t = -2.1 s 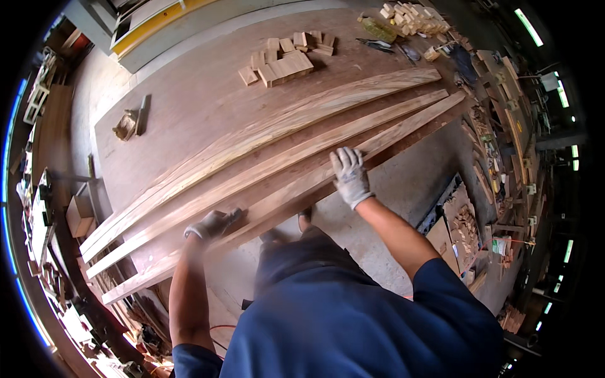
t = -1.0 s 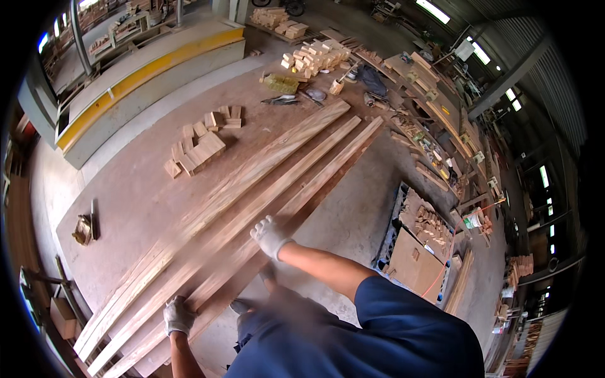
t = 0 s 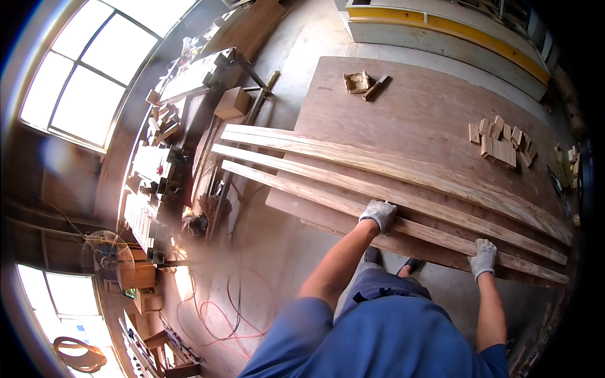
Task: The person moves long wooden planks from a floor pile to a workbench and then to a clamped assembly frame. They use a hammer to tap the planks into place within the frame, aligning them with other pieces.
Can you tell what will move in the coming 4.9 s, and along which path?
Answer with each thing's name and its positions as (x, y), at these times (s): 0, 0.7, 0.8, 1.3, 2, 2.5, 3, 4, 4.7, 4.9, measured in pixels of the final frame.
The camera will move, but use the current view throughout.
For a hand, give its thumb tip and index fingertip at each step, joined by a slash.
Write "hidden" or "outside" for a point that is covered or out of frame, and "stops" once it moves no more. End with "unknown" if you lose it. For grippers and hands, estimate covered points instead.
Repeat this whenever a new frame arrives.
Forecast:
long narrow wooden plank: (430, 235) (417, 241) (419, 240) (425, 231) (431, 233) stops
long narrow wooden plank: (430, 209) (430, 209) (430, 209) (430, 209) (435, 213) (440, 210) (445, 233) (420, 259) (409, 248) (421, 251)
left hand: (387, 223)/(390, 212) (382, 243)/(386, 225) (381, 243)/(384, 225) (394, 231)/(399, 215) (414, 213)/(420, 198) (408, 211)/(416, 202) (421, 229)/(427, 217) (391, 259)/(394, 246) (386, 244)/(390, 229) (380, 247)/(389, 225)
right hand: (470, 257)/(477, 242) (455, 264)/(467, 250) (458, 262)/(465, 248) (463, 243)/(463, 242) (482, 231)/(487, 225) (489, 229)/(491, 222) (473, 256)/(482, 237) (457, 284)/(463, 268) (460, 266)/(465, 258) (469, 259)/(474, 248)

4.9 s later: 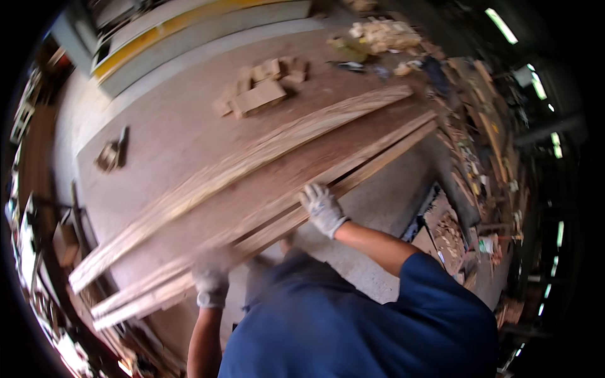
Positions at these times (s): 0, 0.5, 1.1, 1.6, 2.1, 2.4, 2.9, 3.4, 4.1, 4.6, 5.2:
long narrow wooden plank: (268, 213) (264, 210) (243, 193) (233, 194) (230, 198) (236, 191) (237, 187) (164, 237) stops
long narrow wooden plank: (274, 230) (269, 221) (246, 202) (235, 204) (232, 208) (237, 200) (238, 197) (239, 200) (175, 231) stops
left hand: (228, 271)/(216, 251) (221, 259)/(205, 230) (200, 242)/(184, 214) (189, 247)/(173, 221) (184, 249)/(170, 227) (185, 244)/(171, 226) (194, 237)/(181, 225) (228, 265)/(208, 257) (238, 321)/(239, 320) (237, 339)/(231, 336) (157, 321)/(162, 323)
right hand: (309, 206)/(305, 194) (313, 201)/(303, 178) (288, 171)/(285, 162) (272, 176)/(269, 166) (272, 184)/(273, 179) (276, 186)/(276, 179) (283, 175)/(281, 173) (286, 180)/(284, 168) (257, 213)/(249, 189) (188, 245)/(175, 226) (177, 253)/(162, 233)

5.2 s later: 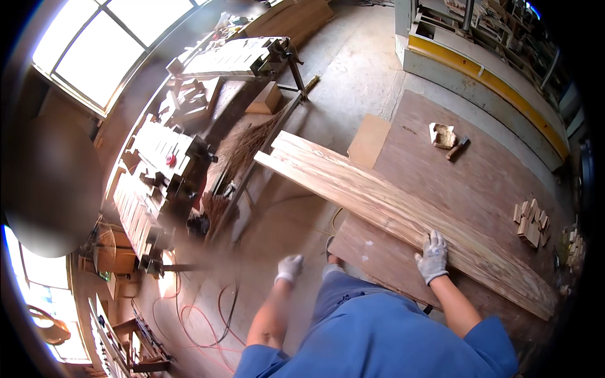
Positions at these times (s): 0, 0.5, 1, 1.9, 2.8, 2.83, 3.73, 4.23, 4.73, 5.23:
long narrow wooden plank: (402, 232) (400, 237) (401, 241) (400, 241) (396, 237) (396, 237) (396, 237) (397, 237) (401, 247) (400, 247)
left hand: (301, 255)/(302, 261) (268, 161)/(256, 155) (281, 168)/(278, 163) (283, 161)/(280, 154) (278, 158)/(278, 154) (278, 158)/(278, 154) (277, 166)/(275, 162) (280, 164)/(276, 160) (286, 147)/(285, 146) (288, 147)/(285, 148)
right hand: (416, 257)/(427, 234) (412, 259)/(432, 239) (415, 261)/(432, 241) (409, 259)/(429, 239) (400, 257)/(418, 236) unknown

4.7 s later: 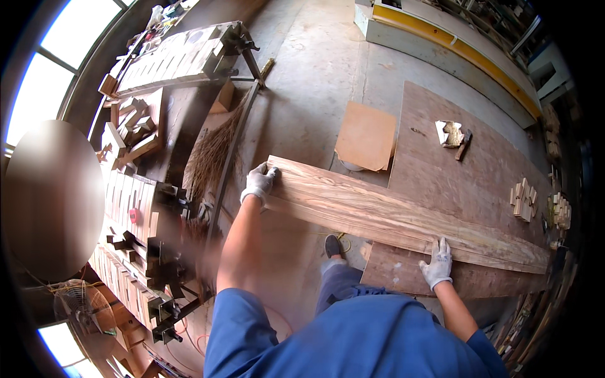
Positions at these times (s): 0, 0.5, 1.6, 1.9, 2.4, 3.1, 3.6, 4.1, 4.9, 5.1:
long narrow wooden plank: (413, 245) (412, 246) (433, 247) stops
left hand: (275, 169)/(272, 166) (277, 168)/(272, 167) (264, 158)/(267, 161) (265, 161)/(266, 167) (261, 158)/(264, 159) (325, 214)/(314, 193) (403, 310)/(407, 297) (408, 321)/(412, 315) (430, 315)/(431, 307) (416, 301)/(414, 294)
right hand: (421, 265)/(436, 241) (420, 266)/(436, 242) (415, 264)/(431, 241) (414, 262)/(430, 242) (412, 260)/(427, 239) (417, 257)/(426, 240) (405, 340)/(408, 336) (362, 366)/(354, 367) (375, 360)/(373, 360) (375, 362)/(372, 362)

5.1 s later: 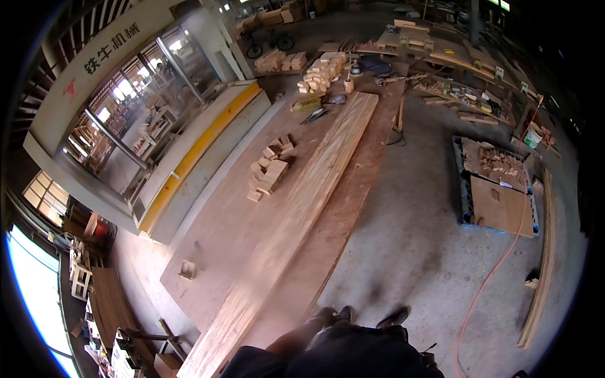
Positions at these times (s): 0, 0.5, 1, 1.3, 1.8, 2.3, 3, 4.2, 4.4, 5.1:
left hand: (338, 319)/(336, 315) (348, 314)/(343, 312) (373, 282)/(370, 280) (388, 260)/(384, 258) (381, 255)/(378, 254) (405, 261)/(402, 260) (420, 280)/(417, 279) (407, 264)/(405, 263) (404, 258)/(403, 257) (453, 274)/(450, 275)
right hand: (412, 355)/(414, 356) (436, 335)/(435, 337) (418, 349)/(417, 355) (410, 343)/(407, 348) (407, 341)/(400, 345) (399, 346)/(393, 349) (407, 347)/(399, 350) (407, 349)/(399, 352) (403, 354)/(396, 356) (422, 360)/(415, 360)

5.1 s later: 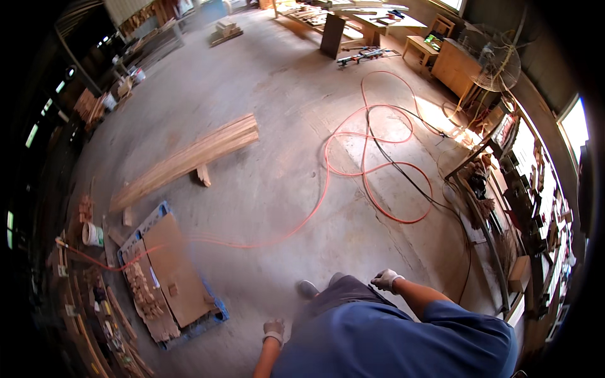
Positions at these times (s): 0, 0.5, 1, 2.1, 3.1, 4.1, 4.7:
left hand: (281, 319)/(283, 319) (268, 276)/(268, 277) (265, 220)/(267, 220) (258, 112)/(258, 114) (281, 54)/(281, 57) (298, 25)/(298, 27) (318, 4)/(311, 8)
right hand: (372, 282)/(375, 286) (372, 255)/(376, 260) (358, 147)/(360, 152) (335, 108)/(339, 114) (333, 34)/(333, 37) (382, 23)/(385, 23) (382, 24)/(385, 25)

